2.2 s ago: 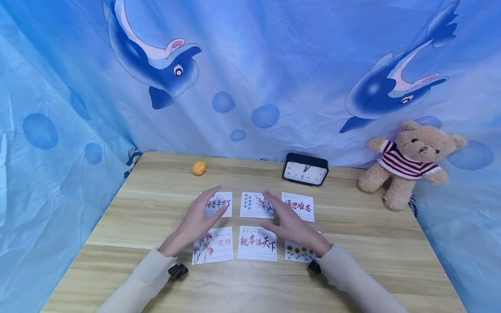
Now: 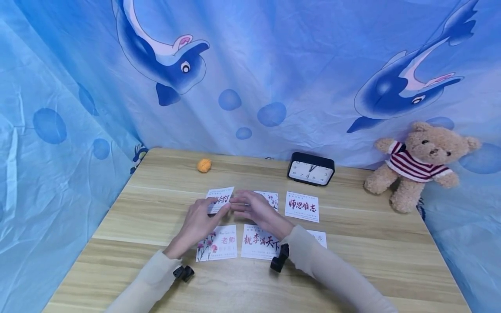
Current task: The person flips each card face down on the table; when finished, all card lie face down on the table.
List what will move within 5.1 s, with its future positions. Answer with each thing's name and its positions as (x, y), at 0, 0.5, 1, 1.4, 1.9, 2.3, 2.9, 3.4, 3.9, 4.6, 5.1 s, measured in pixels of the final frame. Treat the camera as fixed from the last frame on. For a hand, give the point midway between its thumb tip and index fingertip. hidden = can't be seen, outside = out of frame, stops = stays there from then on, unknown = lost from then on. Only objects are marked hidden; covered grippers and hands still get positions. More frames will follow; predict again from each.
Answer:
left hand: (217, 202) (221, 203) (215, 198) (205, 195) (201, 199) (201, 201) (201, 206) (201, 206) (204, 202) (231, 203) (242, 203)
right hand: (232, 194) (225, 199) (223, 197) (230, 196) (236, 197) (236, 199) (234, 201) (234, 200) (244, 194) (268, 194) (277, 196)

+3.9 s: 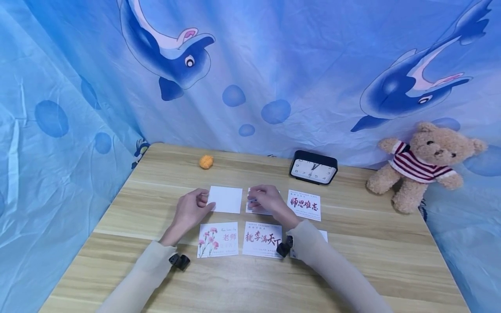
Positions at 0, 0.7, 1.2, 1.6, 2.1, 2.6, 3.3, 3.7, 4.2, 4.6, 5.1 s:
left hand: (205, 199) (233, 201) (244, 201) (247, 200) (249, 201) (252, 200) (253, 202) (254, 203) (256, 198) stops
right hand: (246, 192) (271, 192) (279, 194) (279, 196) (281, 197) (280, 196) (277, 196) (279, 194) (277, 188) (266, 193) (262, 195)

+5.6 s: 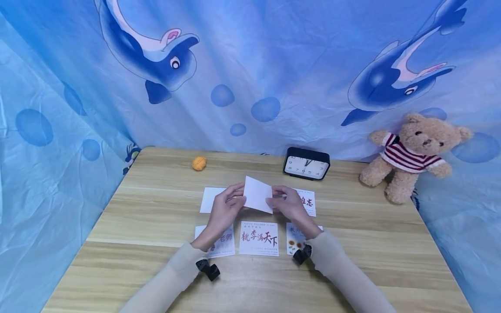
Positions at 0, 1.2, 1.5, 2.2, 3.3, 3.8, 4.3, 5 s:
left hand: (241, 192) (237, 203) (238, 204) (239, 204) (273, 202) (285, 205) stops
right hand: (265, 195) (270, 199) (270, 198) (272, 197) (304, 199) (311, 199) (313, 201) (315, 201)

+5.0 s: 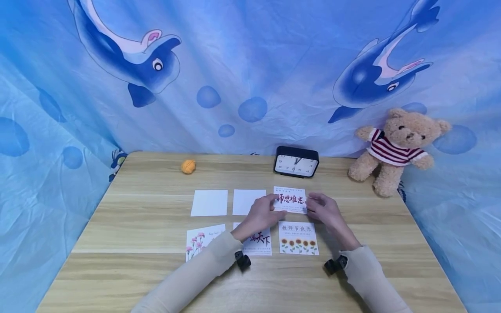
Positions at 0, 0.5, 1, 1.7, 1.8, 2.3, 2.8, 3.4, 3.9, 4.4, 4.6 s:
white card with red calligraphy 师恩难忘: (290, 200) (291, 200) (291, 195) (290, 190) (287, 189) (288, 191) (291, 194) (292, 199) stops
left hand: (279, 205) (281, 207) (286, 205) (289, 195) (287, 193) (279, 192) (275, 192) (273, 200) (274, 204) (275, 207) (275, 201)
right hand: (306, 199) (306, 199) (303, 188) (290, 192) (288, 192) (290, 192) (300, 197) (304, 201) stops

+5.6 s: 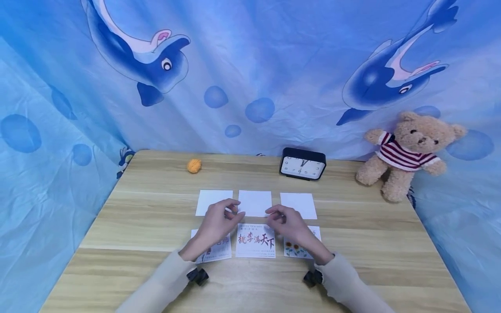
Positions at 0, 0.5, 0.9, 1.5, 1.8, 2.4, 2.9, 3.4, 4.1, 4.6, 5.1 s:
white card with pink carnations: (211, 244) (211, 244) (211, 244) (211, 243) (212, 243) (213, 236) (213, 234) (216, 236) (217, 235) (215, 231) (213, 231)
left hand: (238, 211) (210, 226) (199, 233) (194, 234) (194, 235) (204, 245) (207, 239) (212, 240) (209, 234) (194, 227) (189, 232)
right hand: (262, 218) (239, 233) (229, 242) (225, 240) (226, 237) (229, 230) (226, 228) (217, 234) (214, 233) (225, 229) (229, 226)

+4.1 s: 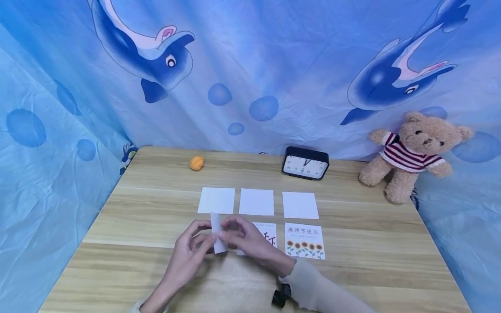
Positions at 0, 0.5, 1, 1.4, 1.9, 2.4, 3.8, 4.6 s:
left hand: (211, 232) (196, 225) (191, 229) (190, 232) (189, 233) (189, 235) (224, 240) (238, 241)
right hand: (215, 231) (226, 227) (231, 224) (228, 228) (227, 229) (227, 229) (265, 228) (277, 233)

